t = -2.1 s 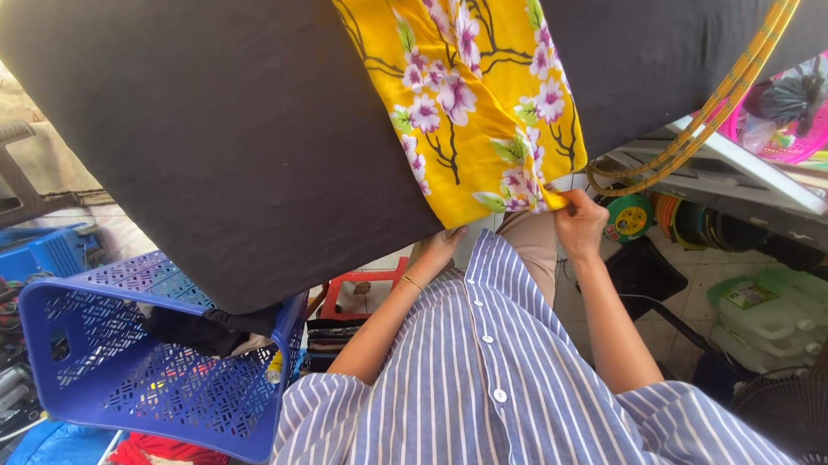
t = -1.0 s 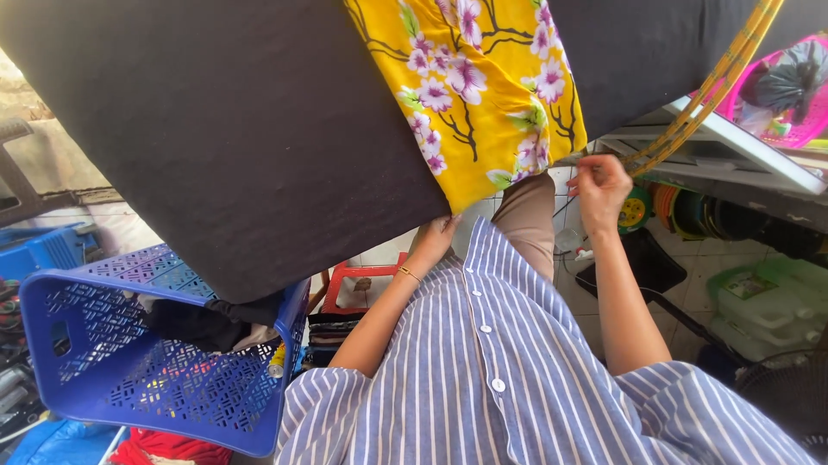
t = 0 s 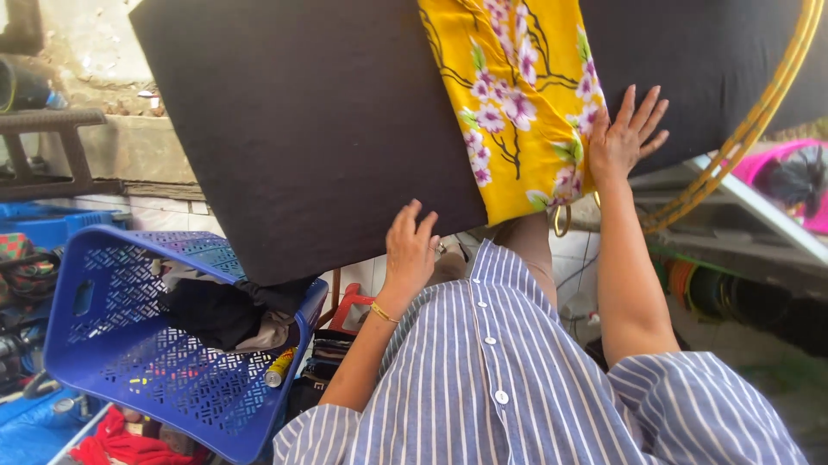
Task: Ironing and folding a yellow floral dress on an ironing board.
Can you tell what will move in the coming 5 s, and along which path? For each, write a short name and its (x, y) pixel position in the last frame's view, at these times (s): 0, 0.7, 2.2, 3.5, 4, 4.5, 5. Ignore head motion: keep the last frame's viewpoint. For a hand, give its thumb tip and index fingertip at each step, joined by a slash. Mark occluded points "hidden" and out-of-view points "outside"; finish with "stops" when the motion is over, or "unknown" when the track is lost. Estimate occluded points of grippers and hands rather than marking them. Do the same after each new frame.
left hand: (434, 238)/(434, 217) (423, 247)/(411, 218) (424, 241)/(410, 218) outside/(456, 405) unknown
right hand: (604, 107)/(634, 86) (573, 125)/(626, 83) (573, 131)/(624, 84) (571, 133)/(624, 88) (570, 132)/(623, 88) (570, 132)/(622, 89) (609, 120)/(652, 92)

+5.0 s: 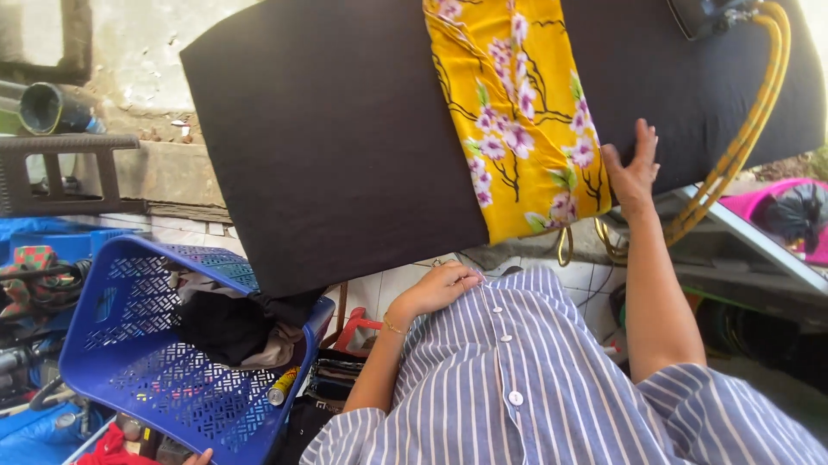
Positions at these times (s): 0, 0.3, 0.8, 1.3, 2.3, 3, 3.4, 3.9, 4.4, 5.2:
yellow floral dress: (517, 103) (517, 103) (533, 151) (568, 207) (534, 174) (529, 149) (536, 147) (583, 215) (587, 236) (542, 105)
left hand: (478, 278)/(478, 279) (504, 260)/(485, 242) (507, 268)/(498, 265) (556, 321)/(546, 322) (548, 246)/(539, 233) (501, 251)/(472, 242) (510, 256)/(504, 257) (552, 341)/(539, 326) (552, 381)/(554, 364) (512, 147)/(507, 164)
right hand: (603, 146)/(642, 122) (622, 210)/(634, 195) (568, 258)/(568, 240) (600, 321)/(596, 313) (582, 223)/(580, 220) (572, 227)/(587, 203) (560, 254)/(562, 236) (651, 340)/(617, 328) (635, 371)/(639, 371) (574, 135)/(578, 149)

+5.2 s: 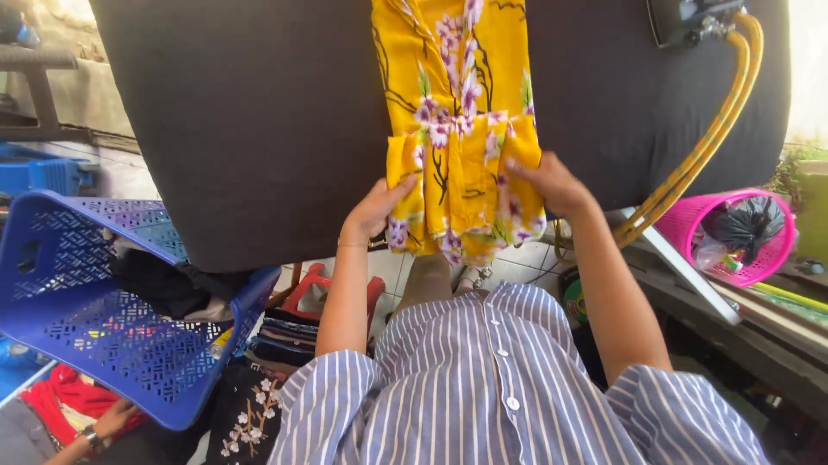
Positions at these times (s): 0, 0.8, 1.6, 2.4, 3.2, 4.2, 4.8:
yellow floral dress: (459, 129) (439, 82) (448, 94) (461, 91) (461, 77) (475, 78) (469, 103)
left hand: (425, 170)/(428, 180) (400, 137)/(420, 145) outside (385, 70)/(370, 63) (417, 183)/(405, 197) outside (339, 127)/(315, 135)
right hand: (489, 167)/(498, 175) (465, 129)/(478, 115) outside (526, 220)/(539, 226) (528, 216)/(536, 212) (571, 174)/(571, 166) (610, 54)/(617, 45)

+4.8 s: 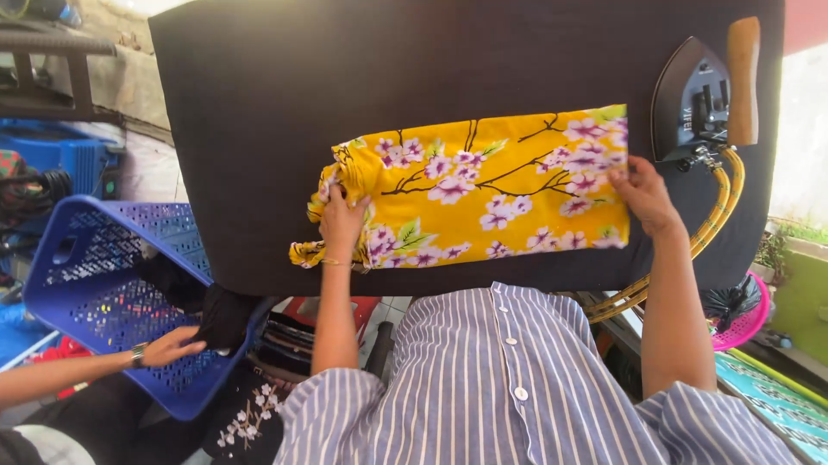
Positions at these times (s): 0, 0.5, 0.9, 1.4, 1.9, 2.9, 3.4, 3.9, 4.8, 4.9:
yellow floral dress: (481, 190) (487, 195) (490, 195) (494, 200) (494, 189) (496, 181) (494, 182) (491, 180) (503, 175) (501, 174)
left hand: (364, 190)/(342, 191) (345, 165)/(338, 174) (362, 151)/(356, 125) (364, 168)/(357, 173) (379, 139)/(365, 138) (378, 217)/(373, 211) (394, 238)/(392, 244) (381, 241)/(377, 230) (313, 98)/(315, 87) (311, 93)/(314, 81)
right hand: (609, 174)/(617, 162) (626, 155)/(632, 137) (620, 137)/(616, 134) (644, 153)/(639, 152) (628, 134)/(639, 121) (583, 206)/(597, 208) (422, 255)/(427, 240) (563, 149)/(556, 146) (410, 361)/(405, 351) (401, 366)/(387, 357)

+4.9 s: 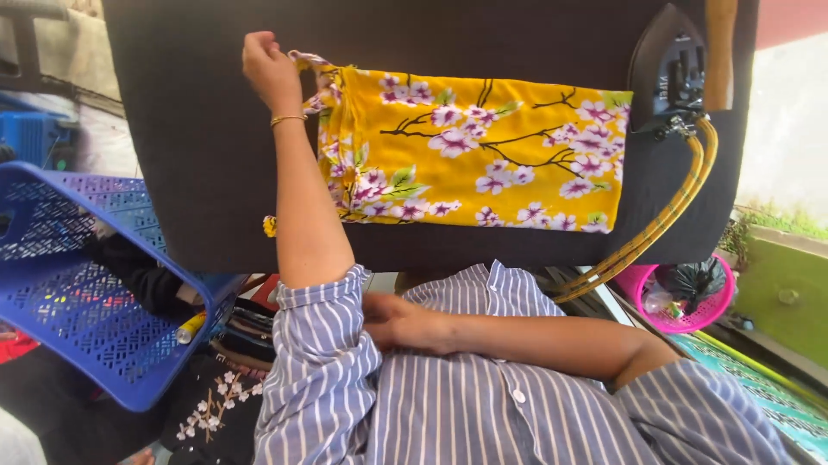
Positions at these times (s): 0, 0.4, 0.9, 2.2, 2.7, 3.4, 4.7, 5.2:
yellow floral dress: (472, 149) (470, 152) (463, 145) (440, 157) (448, 156) (463, 157) (455, 153) (472, 148)
black steam iron with wooden handle: (673, 72) (673, 72) (671, 63) (372, 154) (362, 183) (404, 203) (575, 141) (671, 141)
left hand: (270, 53)/(273, 39) (296, 67)/(303, 64) (319, 170)/(316, 159) (315, 209)/(309, 209) (293, 231)/(288, 223) (302, 97)/(266, 58) (332, 69)/(327, 48) (349, 102)/(349, 104)
right hand: (360, 338)/(346, 330) (534, 199)/(513, 174) (693, 76)/(708, 59) (368, 152)/(378, 146) (347, 193)/(353, 186) (402, 211)/(408, 201) (590, 129)/(606, 121) (659, 108)/(665, 61)

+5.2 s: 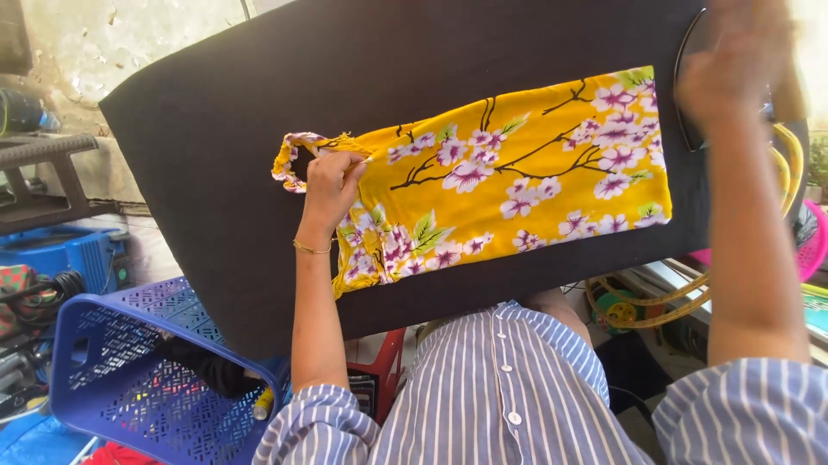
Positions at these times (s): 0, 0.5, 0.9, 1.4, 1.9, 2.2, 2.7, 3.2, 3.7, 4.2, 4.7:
yellow floral dress: (502, 174) (492, 182) (500, 178) (491, 186) (488, 193) (499, 182) (504, 189) (496, 183) (495, 192) (498, 183) (501, 185)
left hand: (362, 164)/(363, 166) (354, 143)/(345, 152) (293, 162)/(280, 138) (264, 162)/(258, 152) (309, 172)/(326, 159) (325, 182)/(349, 167) (327, 184)/(344, 160) (358, 182)/(341, 153) (354, 207)/(345, 194) (398, 264)/(387, 258) (400, 262)/(394, 255)
right hand: (705, 68)/(700, 15) (568, 87)/(572, 75) (492, 173)/(486, 156) (320, 306)/(317, 296) (428, 288)/(430, 276) (375, 296)/(384, 262) (374, 204)/(360, 186) (388, 167)/(382, 165) (426, 201)/(413, 192) (424, 254)/(436, 243) (553, 222)/(560, 218)

